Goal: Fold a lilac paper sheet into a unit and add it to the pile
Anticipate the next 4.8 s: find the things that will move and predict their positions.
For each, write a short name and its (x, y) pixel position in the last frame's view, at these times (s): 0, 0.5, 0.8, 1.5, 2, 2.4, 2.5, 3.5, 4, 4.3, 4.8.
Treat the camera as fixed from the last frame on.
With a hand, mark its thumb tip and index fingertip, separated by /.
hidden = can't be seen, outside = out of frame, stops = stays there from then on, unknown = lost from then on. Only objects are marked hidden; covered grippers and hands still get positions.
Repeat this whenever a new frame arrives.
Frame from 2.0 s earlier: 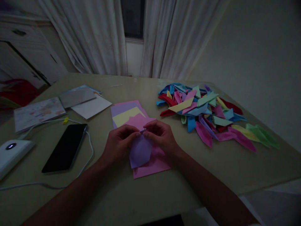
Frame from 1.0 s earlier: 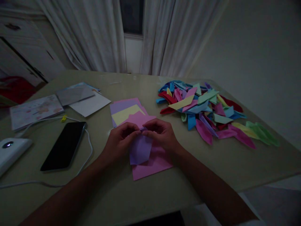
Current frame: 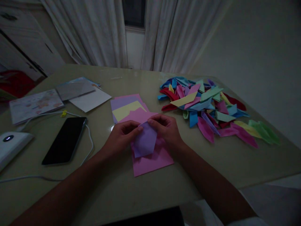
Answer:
lilac folded paper sheet: (145, 140) (145, 143) (145, 138) (144, 125) (142, 124) (142, 126) (142, 126) (144, 140) (146, 143) (147, 143) (148, 147)
pink square paper sheet: (153, 157) (153, 157) (153, 157) (153, 157) (151, 153) (151, 156) (151, 156) (155, 163) (157, 167) (155, 169) (155, 169)
left hand: (146, 128)/(144, 128) (145, 127)/(144, 130) (142, 124)/(144, 123) (140, 124)/(138, 126) (137, 122)/(137, 115) (134, 124)/(138, 115) (134, 125)/(139, 116) (140, 128)/(140, 125) (139, 127)/(140, 129) (141, 128)/(142, 128) (143, 134)/(141, 133)
right hand: (147, 122)/(148, 121) (146, 123)/(146, 123) (150, 118)/(151, 121) (149, 122)/(147, 121) (150, 119)/(151, 124) (149, 119)/(150, 124) (149, 119)/(150, 124) (146, 124)/(148, 124) (145, 126)/(147, 125) (145, 127)/(146, 127) (142, 130)/(143, 131)

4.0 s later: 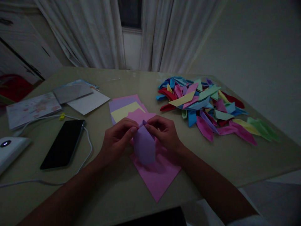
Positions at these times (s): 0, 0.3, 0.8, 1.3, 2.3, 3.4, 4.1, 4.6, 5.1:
lilac folded paper sheet: (144, 144) (146, 144) (147, 148) (147, 149) (147, 143) (147, 143) (147, 143) (147, 143) (137, 121)
left hand: (137, 128)/(138, 130) (139, 129)/(141, 129) (142, 135)/(140, 134) (142, 134)/(140, 135) (143, 131)/(144, 133) (141, 130)/(141, 127) (142, 131)/(139, 127) (139, 125)/(137, 129) (125, 115)/(122, 117)
right hand: (144, 127)/(145, 126) (143, 128)/(145, 128) (140, 131)/(142, 132) (140, 131)/(142, 132) (144, 126)/(145, 127) (142, 128)/(144, 128) (146, 125)/(143, 129) (143, 128)/(142, 131) (144, 128)/(145, 124)

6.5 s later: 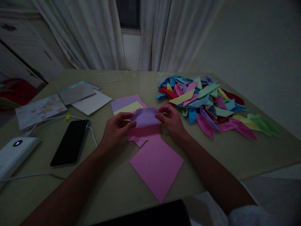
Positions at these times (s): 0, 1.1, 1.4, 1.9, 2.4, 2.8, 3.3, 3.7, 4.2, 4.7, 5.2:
left hand: (138, 123)/(133, 116) (134, 120)/(135, 124) (136, 122)/(134, 125) (137, 125)/(135, 124) (137, 129)/(138, 124) (133, 126)/(139, 123) (131, 126)/(136, 122) (132, 124)/(135, 119) (130, 124)/(135, 122) (129, 125)/(134, 123) (135, 123)/(136, 124)
right hand: (154, 114)/(160, 111) (152, 117)/(152, 123) (150, 119)/(152, 125) (149, 123)/(151, 125) (148, 123)/(148, 123) (152, 128)/(148, 123) (154, 126)/(149, 122) (152, 124)/(149, 118) (151, 127)/(145, 120) (152, 126)/(148, 122) (150, 120)/(151, 122)

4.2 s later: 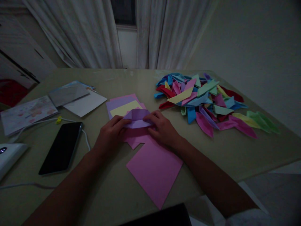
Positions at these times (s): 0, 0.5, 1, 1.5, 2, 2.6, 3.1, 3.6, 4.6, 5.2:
left hand: (126, 126)/(131, 123) (125, 127)/(131, 124) (131, 124)/(132, 125) (130, 123)/(131, 124) (132, 126)/(131, 125) (129, 124)/(126, 117) (130, 123)/(125, 119) (129, 121)/(127, 115) (128, 120)/(128, 121) (131, 126)/(132, 125)
right hand: (149, 127)/(142, 120) (150, 127)/(145, 122) (147, 121)/(148, 123) (150, 116)/(151, 123) (146, 122)/(148, 121) (147, 121)/(147, 125) (147, 118)/(150, 118) (151, 113)/(154, 114) (150, 116)/(152, 115) (151, 121)/(150, 121)

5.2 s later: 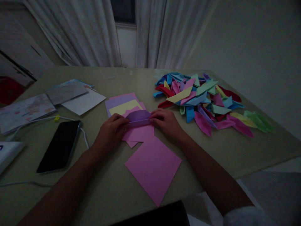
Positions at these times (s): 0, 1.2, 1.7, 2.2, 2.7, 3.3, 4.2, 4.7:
left hand: (130, 124)/(131, 124) (134, 122)/(130, 117) (141, 127)/(141, 125) (140, 125)/(140, 127) (139, 122)/(139, 122) (142, 130)/(145, 118) (131, 118)/(133, 123) (134, 124)/(134, 124)
right hand: (150, 120)/(149, 120) (152, 112)/(154, 106) (146, 115)/(149, 122) (151, 111)/(149, 121) (155, 109)/(153, 120) (139, 124)/(138, 118) (148, 116)/(146, 118) (149, 115)/(149, 120)

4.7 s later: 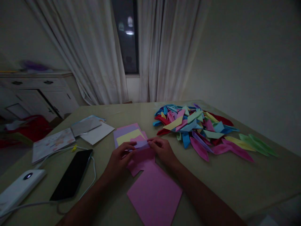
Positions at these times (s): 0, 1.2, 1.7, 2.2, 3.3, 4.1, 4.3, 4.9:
right hand: (149, 142)/(149, 147) (147, 144)/(146, 146) (148, 145)/(147, 148) (147, 146)/(146, 148) (148, 151)/(145, 149) (146, 149)/(143, 149) (146, 150)/(142, 150) (148, 147)/(146, 148)

